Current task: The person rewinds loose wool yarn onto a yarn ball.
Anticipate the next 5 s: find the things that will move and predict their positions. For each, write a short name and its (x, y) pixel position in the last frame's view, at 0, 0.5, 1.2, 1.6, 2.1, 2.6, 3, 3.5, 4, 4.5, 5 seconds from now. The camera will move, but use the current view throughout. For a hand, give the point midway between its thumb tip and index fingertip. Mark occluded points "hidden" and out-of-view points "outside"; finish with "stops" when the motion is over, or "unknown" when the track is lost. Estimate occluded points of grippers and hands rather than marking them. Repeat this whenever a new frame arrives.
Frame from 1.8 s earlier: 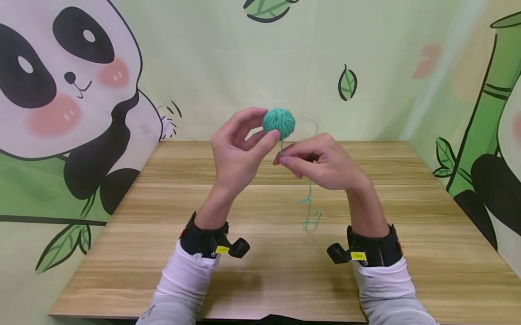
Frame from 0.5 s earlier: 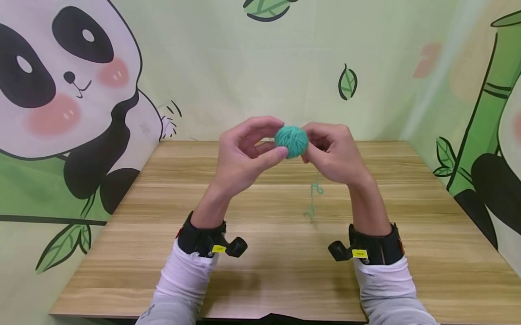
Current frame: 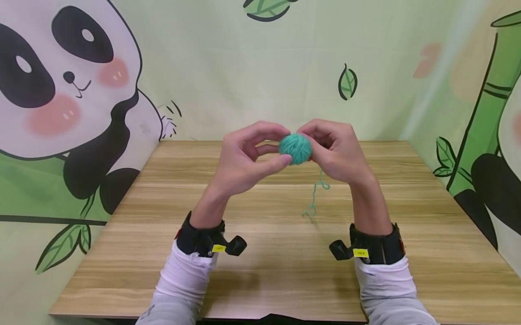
teal yarn ball: (296, 149) (296, 153) (292, 149) (288, 143) (285, 137) (284, 134) (284, 133) (280, 128) (282, 126) (285, 129) (288, 137)
left hand: (282, 149) (283, 152) (285, 151) (282, 145) (278, 138) (277, 136) (277, 135) (272, 130) (271, 128) (271, 130) (274, 136)
right hand: (292, 144) (295, 142) (298, 142) (298, 142) (294, 148) (290, 153) (288, 156) (283, 160) (277, 168) (279, 164) (289, 156)

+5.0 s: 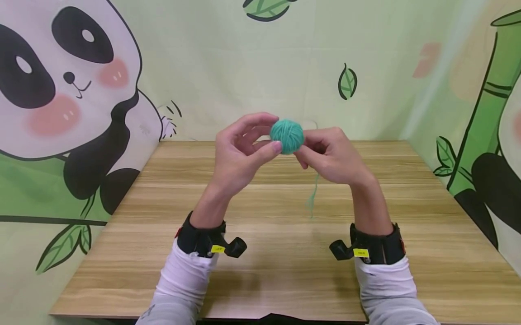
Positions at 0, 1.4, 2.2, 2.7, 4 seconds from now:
teal yarn ball: (287, 136) (295, 155) (289, 145) (285, 139) (284, 130)
left hand: (274, 135) (285, 155) (281, 145) (278, 141) (274, 132)
right hand: (289, 155) (300, 138) (297, 143) (291, 148) (280, 166)

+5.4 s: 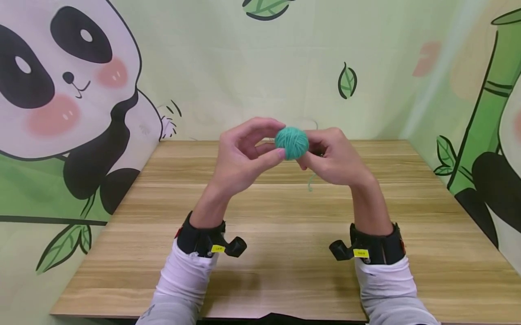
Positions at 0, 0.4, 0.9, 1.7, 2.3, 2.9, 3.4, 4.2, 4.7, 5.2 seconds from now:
teal yarn ball: (291, 143) (295, 149) (298, 155) (292, 147) (285, 137) (280, 127) (284, 131) (289, 140) (294, 150) (296, 157)
left hand: (278, 142) (281, 149) (285, 154) (283, 147) (277, 138) (271, 130) (271, 133) (276, 139) (282, 148) (283, 155)
right hand: (291, 157) (292, 146) (297, 142) (298, 143) (296, 146) (285, 156) (282, 161) (285, 161) (291, 157) (287, 150)

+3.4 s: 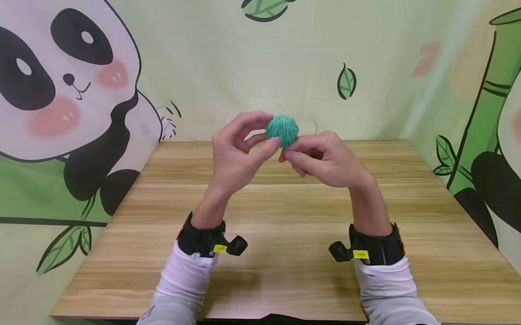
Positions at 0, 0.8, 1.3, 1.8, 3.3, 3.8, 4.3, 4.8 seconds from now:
teal yarn ball: (282, 131) (288, 140) (293, 150) (295, 157) (287, 145) (282, 135) (281, 129) (281, 127)
left hand: (270, 133) (275, 139) (280, 148) (282, 155) (279, 146) (275, 137) (272, 132) (270, 130)
right hand: (281, 162) (284, 161) (289, 157) (286, 150) (298, 144) (292, 150) (284, 155) (281, 156)

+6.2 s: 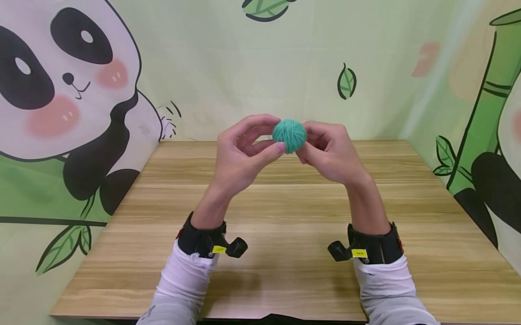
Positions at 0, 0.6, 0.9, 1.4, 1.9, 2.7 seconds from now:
teal yarn ball: (289, 135) (287, 137) (286, 135) (284, 132) (283, 149) hidden
left hand: (277, 136) (275, 138) (274, 136) (274, 133) (276, 150) unknown
right hand: (288, 148) (291, 138) (293, 129) (284, 131) (279, 150) unknown

